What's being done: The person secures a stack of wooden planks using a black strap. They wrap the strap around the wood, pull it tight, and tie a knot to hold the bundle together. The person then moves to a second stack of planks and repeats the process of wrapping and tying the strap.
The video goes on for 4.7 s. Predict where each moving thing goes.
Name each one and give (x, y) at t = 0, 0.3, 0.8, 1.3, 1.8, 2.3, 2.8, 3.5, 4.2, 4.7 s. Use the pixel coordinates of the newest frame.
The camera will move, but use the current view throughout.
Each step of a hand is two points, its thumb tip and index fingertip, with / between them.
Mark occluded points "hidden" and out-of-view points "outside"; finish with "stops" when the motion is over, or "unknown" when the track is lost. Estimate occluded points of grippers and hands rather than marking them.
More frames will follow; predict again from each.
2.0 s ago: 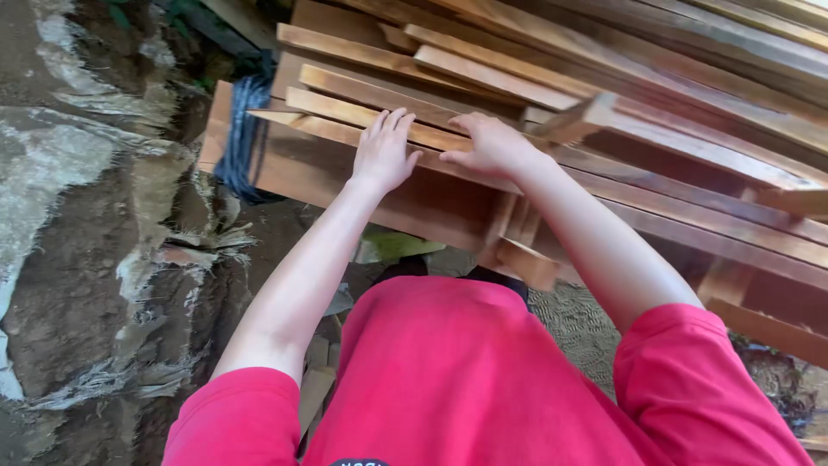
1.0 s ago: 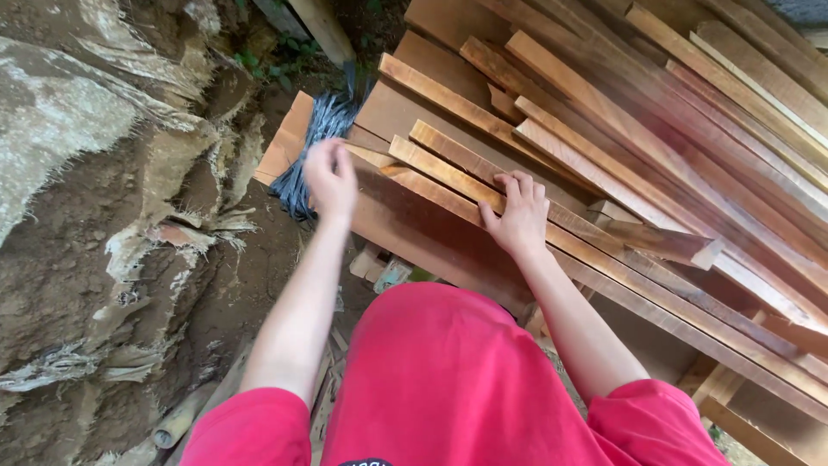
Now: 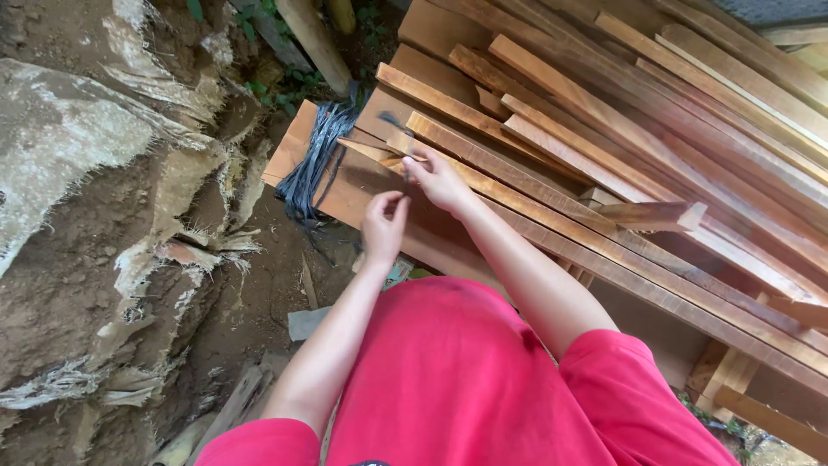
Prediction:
black plastic strap: (405, 179) (468, 213) (541, 263) (538, 256) (543, 245) (523, 242) (516, 239) (513, 234) (550, 219) (568, 189)
left hand: (408, 199)/(405, 196) (441, 234)/(439, 232) (447, 240)/(446, 241) (456, 239)/(448, 241) (470, 241)/(462, 243) (469, 257)/(465, 257) (466, 264)/(469, 265) (479, 278)/(481, 275) (528, 254)/(526, 264) (545, 224)/(543, 232)
right hand: (405, 160)/(408, 149) (478, 152)/(467, 144) (545, 169)/(543, 157) (509, 189)/(503, 192) (497, 155)/(510, 186) (536, 178)/(521, 173) (541, 201)/(534, 186) (534, 192)/(528, 182) (547, 179)/(531, 178) (546, 177)/(547, 171)

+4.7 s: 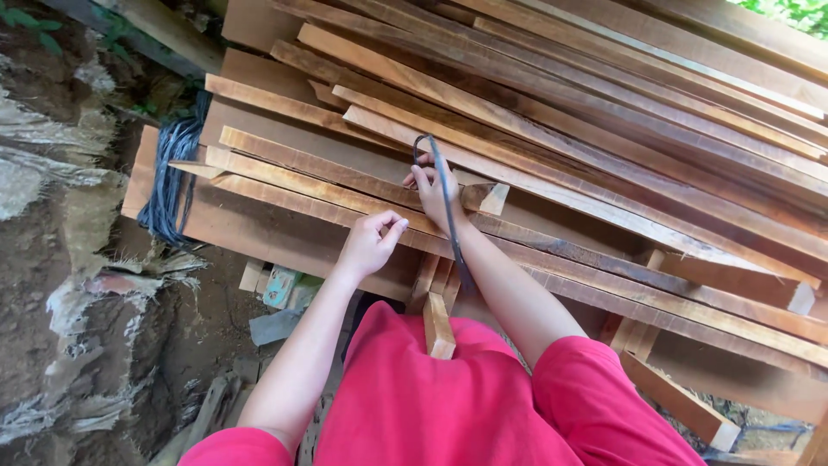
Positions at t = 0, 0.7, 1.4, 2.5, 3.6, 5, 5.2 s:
black plastic strap: (441, 175) (421, 201) (413, 169) (399, 190) (403, 190) (407, 181) (407, 179)
left hand: (403, 225)/(404, 233) (400, 244)/(400, 256) (403, 160)/(412, 162) (393, 187)/(397, 187) (409, 207)/(407, 205) (412, 168)/(409, 167) (411, 168)/(410, 166)
right hand: (415, 167)/(417, 160) (403, 184)/(401, 182) (404, 189)/(402, 192) (404, 180)/(402, 189) (404, 189)/(398, 184) (406, 191)/(402, 185) (407, 191)/(404, 189)

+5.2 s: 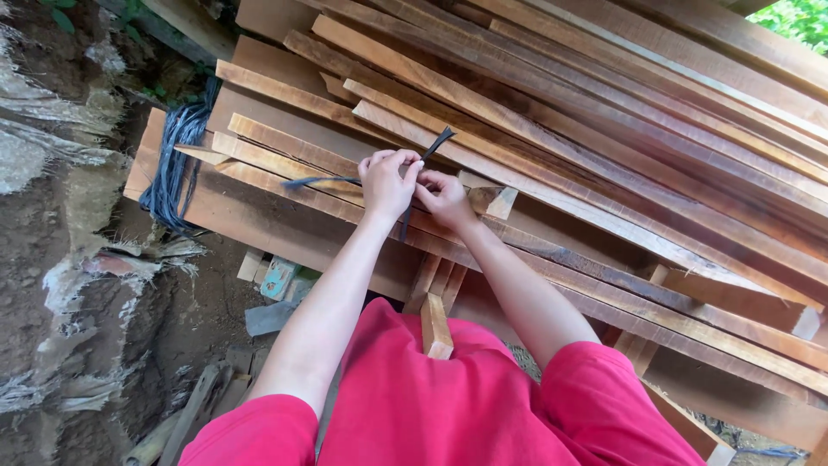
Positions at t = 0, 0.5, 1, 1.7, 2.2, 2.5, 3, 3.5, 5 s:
black plastic strap: (414, 175) (412, 180) (416, 190) (405, 189) (403, 189) (408, 188) (417, 195) stops
left hand: (420, 164)/(418, 162) (410, 184)/(398, 178) (421, 193)/(419, 186) (404, 187)/(403, 181) (401, 186)/(403, 181) (404, 187)/(407, 183) (405, 203)/(420, 202) (422, 199)/(421, 224) (420, 202)/(414, 230)
right hand: (414, 187)/(411, 185) (417, 174)/(413, 181) (418, 175)/(417, 179) (415, 192)/(410, 189) (409, 187)/(401, 179) (414, 182)/(405, 180) (423, 166)/(417, 179) (424, 169)/(416, 185) (421, 166)/(430, 178)

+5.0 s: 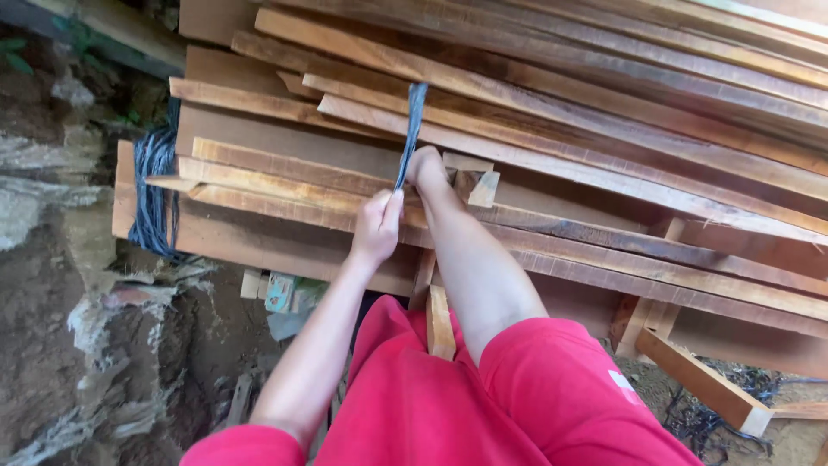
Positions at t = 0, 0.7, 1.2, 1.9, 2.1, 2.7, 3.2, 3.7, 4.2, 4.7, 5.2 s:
black plastic strap: (401, 181) (401, 181) (395, 175) (397, 164) (402, 165) (416, 184) (414, 183) (402, 179) (395, 176) (400, 154) (400, 160)
left hand: (399, 194)/(399, 224) (397, 206)/(372, 179) (396, 175)/(402, 192) (399, 165)/(402, 186) (405, 168)/(406, 191) (419, 193)/(415, 202) (418, 193)/(413, 199) (403, 183)/(408, 202) (390, 175)/(404, 186) (397, 123)/(401, 133) (392, 169)/(395, 167)
right hand: (405, 148)/(418, 158) (415, 139)/(416, 150) (413, 141)/(404, 151) (402, 168)/(407, 169) (399, 159)/(402, 162) (402, 135)/(394, 152) (402, 172)/(405, 171) (404, 152)/(404, 161) (401, 148)/(397, 154) (401, 158)/(397, 161) (401, 147)/(397, 158)

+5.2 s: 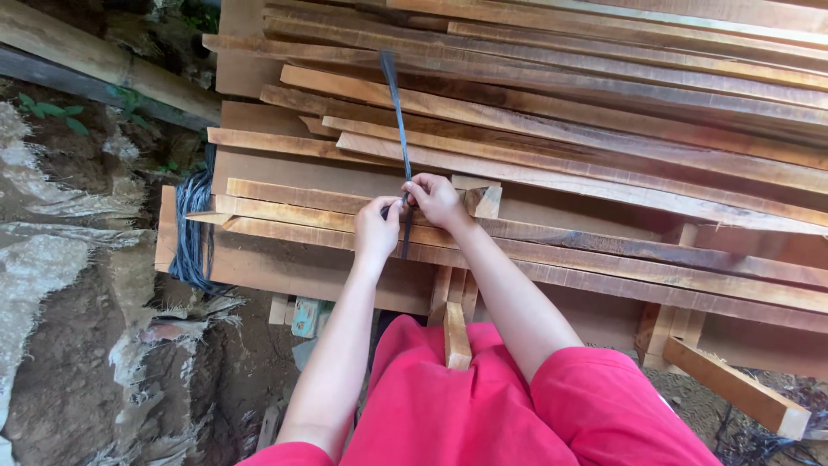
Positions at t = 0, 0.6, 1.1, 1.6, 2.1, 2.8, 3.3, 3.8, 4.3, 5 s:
left hand: (399, 205)/(403, 204) (406, 194)/(404, 189) (406, 195)/(405, 192) (404, 193)/(402, 189) (406, 192)/(409, 190) (397, 165)/(402, 176) (401, 161)/(405, 171) (400, 162)/(409, 173) (400, 159)/(406, 169) (408, 178)/(407, 171)
right hand: (407, 185)/(404, 195) (409, 186)/(415, 180) (414, 196)/(411, 197) (416, 201)/(417, 196) (418, 198)/(418, 198) (415, 220)/(418, 222) (413, 213)/(416, 219) (424, 206)/(415, 216) (411, 230)/(407, 241) (415, 189)/(411, 193)

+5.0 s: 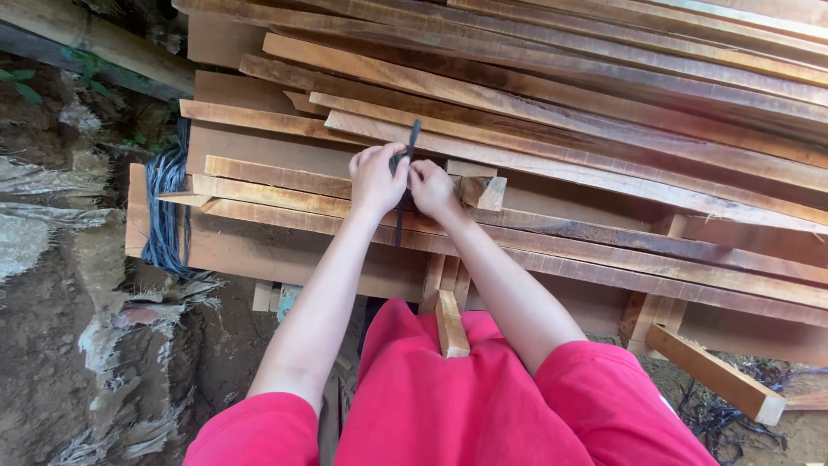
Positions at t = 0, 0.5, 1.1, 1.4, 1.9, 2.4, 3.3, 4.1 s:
black plastic strap: (405, 188) (413, 188) (414, 183) (405, 205) stops
black plastic strap: hidden hidden hidden hidden hidden hidden (182, 234) (439, 270)
left hand: (405, 160)/(404, 151) (414, 185)/(411, 184) (407, 177)/(409, 176) (403, 207)/(406, 185) (382, 221)/(378, 197) (194, 262)/(194, 256) (192, 250)/(187, 245) (426, 272)/(427, 265)
right hand: (410, 172)/(406, 175) (417, 149)/(408, 162) (407, 150)/(407, 158) (430, 206)/(415, 183) (416, 195)/(402, 181) (210, 273)/(205, 266) (172, 234)/(185, 222) (443, 274)/(443, 279)

